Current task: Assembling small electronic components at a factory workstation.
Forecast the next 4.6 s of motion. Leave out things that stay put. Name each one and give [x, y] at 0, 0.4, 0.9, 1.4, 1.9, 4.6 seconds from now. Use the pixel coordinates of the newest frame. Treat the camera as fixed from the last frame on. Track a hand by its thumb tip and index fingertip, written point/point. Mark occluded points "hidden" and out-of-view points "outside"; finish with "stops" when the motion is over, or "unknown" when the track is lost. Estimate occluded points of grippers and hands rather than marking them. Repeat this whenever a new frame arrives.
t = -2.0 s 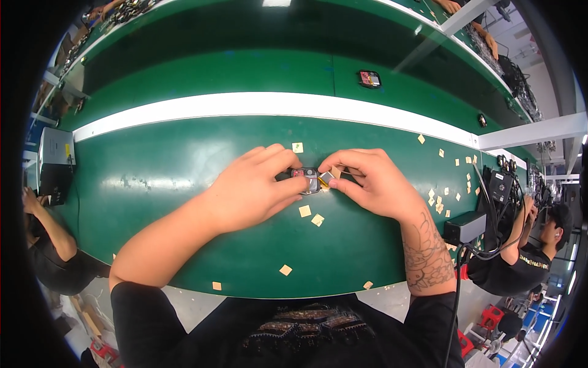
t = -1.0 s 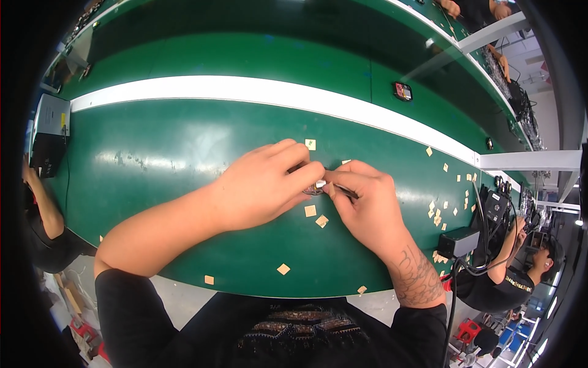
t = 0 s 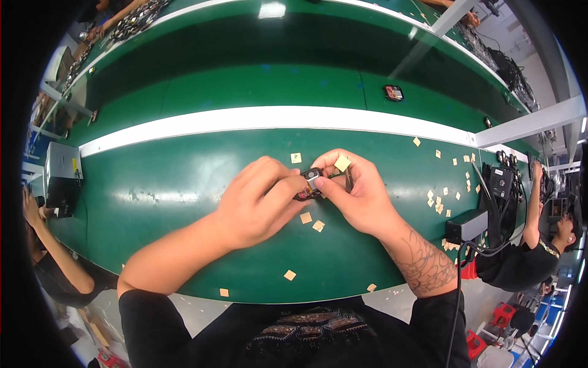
small black watch module with red circuit board: [309, 185] [309, 182] [292, 169] [304, 183] [290, 167] [268, 173]
metal tweezers: [348, 180] [343, 183] [321, 179] [340, 182] hidden [456, 262]
left hand: [301, 203]/[303, 185] [296, 202]/[304, 187] [281, 186]/[291, 181] [298, 199]/[306, 168] [277, 180]/[280, 149] [259, 191]/[270, 160]
right hand: [315, 179]/[313, 175] [315, 181]/[313, 182] [302, 177]/[296, 171] [309, 183]/[311, 182] [335, 193]/[351, 182] [479, 268]/[494, 234]

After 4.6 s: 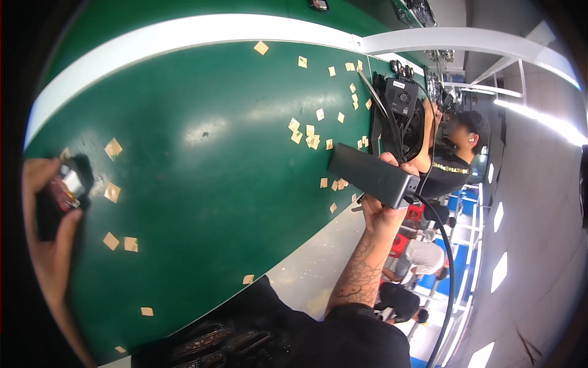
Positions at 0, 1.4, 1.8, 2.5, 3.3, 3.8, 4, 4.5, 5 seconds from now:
small black watch module with red circuit board: [68, 185] outside stops
gray power bank with cable: [372, 176] [355, 219] [353, 223] [321, 229] [313, 192] [318, 186] [317, 186] [317, 186] [319, 190]
left hand: [78, 207]/[68, 163] [308, 309]/[330, 242] [303, 316]/[319, 252] [289, 301]/[289, 226] [258, 230]/[289, 180] [265, 224]/[301, 175] [267, 223]/[304, 177] [260, 224]/[304, 175] [252, 229]/[299, 184]
right hand: [393, 216]/[404, 164] [364, 229]/[375, 215] [350, 247]/[367, 228] [303, 240]/[323, 230] [289, 213]/[301, 193] [293, 207]/[322, 175] [301, 199]/[349, 157] [300, 200]/[353, 157] [302, 209]/[355, 171]

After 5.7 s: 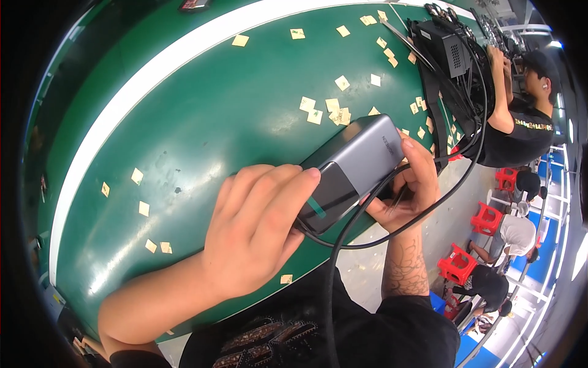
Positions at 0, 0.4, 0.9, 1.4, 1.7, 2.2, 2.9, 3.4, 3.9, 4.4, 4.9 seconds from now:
gray power bank with cable: [347, 172] [346, 170] [347, 169] [341, 175] [339, 179] [345, 164] [366, 149] stops
small black watch module with red circuit board: [43, 187] [43, 187] [43, 187] [43, 187] [43, 187] [43, 187] [43, 187] [43, 187] [43, 187] [43, 187] [87, 112]
left hand: [292, 226]/[315, 169] [293, 223]/[315, 165] [294, 221]/[316, 161] [294, 234]/[302, 149] [298, 235]/[302, 166] [303, 189]/[309, 140] unknown
right hand: [349, 189]/[397, 136] [351, 185]/[395, 134] [353, 183]/[392, 131] [401, 175]/[435, 161] [426, 181]/[448, 186] [342, 190]/[341, 182] [351, 237]/[355, 242] [292, 318]/[279, 311] [298, 175]/[301, 117] [310, 122]/[313, 94] [128, 184]/[110, 180]

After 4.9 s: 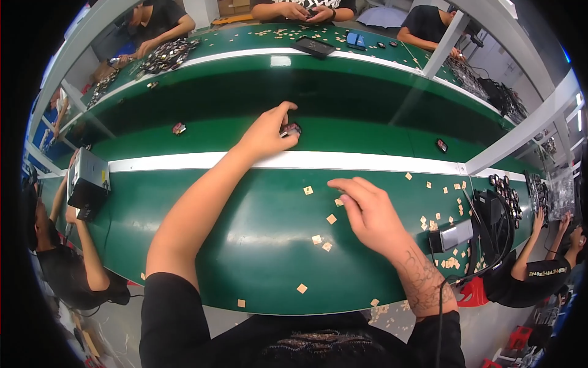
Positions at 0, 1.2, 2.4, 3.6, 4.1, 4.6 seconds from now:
small black watch module with red circuit board: [290, 131] [318, 215] [320, 221] [314, 227] [316, 222] [319, 211]
metal tweezers: hidden hidden [348, 216] [340, 225] [346, 219] [340, 215]
left hand: [295, 139]/[297, 115] [308, 231]/[317, 208] [309, 236]/[320, 222] [305, 237]/[314, 217] [304, 234]/[313, 215] [314, 213]/[314, 204]
right hand: [345, 200]/[335, 189] [345, 229]/[335, 218] [339, 219]/[334, 210] [326, 229]/[322, 218] [326, 218]/[325, 208] [326, 217]/[324, 205]

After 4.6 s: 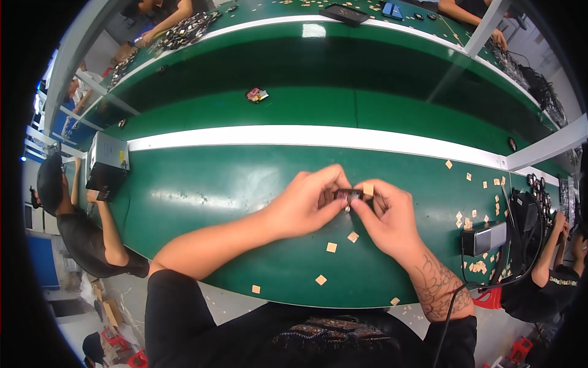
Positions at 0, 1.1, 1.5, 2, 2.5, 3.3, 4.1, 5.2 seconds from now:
small black watch module with red circuit board: [347, 196] [357, 195] [333, 192] [342, 195] [343, 194] [345, 197] [342, 199] [341, 199]
metal tweezers: [371, 202] [366, 202] [364, 202] [365, 203] [371, 199] [379, 193] [376, 204] [372, 203]
left hand: [342, 198]/[343, 187] [354, 201]/[360, 183] [332, 204]/[342, 179] [335, 210]/[347, 186] [334, 210]/[347, 184] [334, 214]/[346, 191] [331, 217]/[343, 206] [332, 213]/[343, 191]
right hand: [354, 204]/[353, 190] [384, 183]/[375, 183] [366, 203]/[359, 192] [365, 204]/[364, 199] [366, 210]/[362, 203] [368, 200]/[364, 185] [367, 207]/[357, 196] [355, 206]/[353, 193]

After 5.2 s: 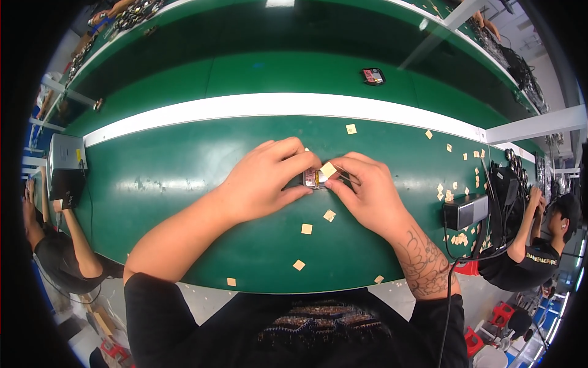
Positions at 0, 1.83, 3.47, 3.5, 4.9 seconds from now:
small black watch module with red circuit board: [314, 178] [280, 65] stops
small black watch module with red circuit board: [97, 105] hidden [300, 184] [300, 183] [321, 180]
metal tweezers: [348, 178] [363, 178] hidden hidden [348, 170]
left hand: [304, 191]/[315, 167] [121, 94]/[107, 84] [302, 200]/[315, 169] [303, 200]/[314, 169] [303, 197]/[312, 184]
right hand: [329, 182]/[327, 168] [346, 163]/[339, 161] [336, 197]/[323, 187] [337, 197]/[326, 186] [335, 187]/[336, 170]

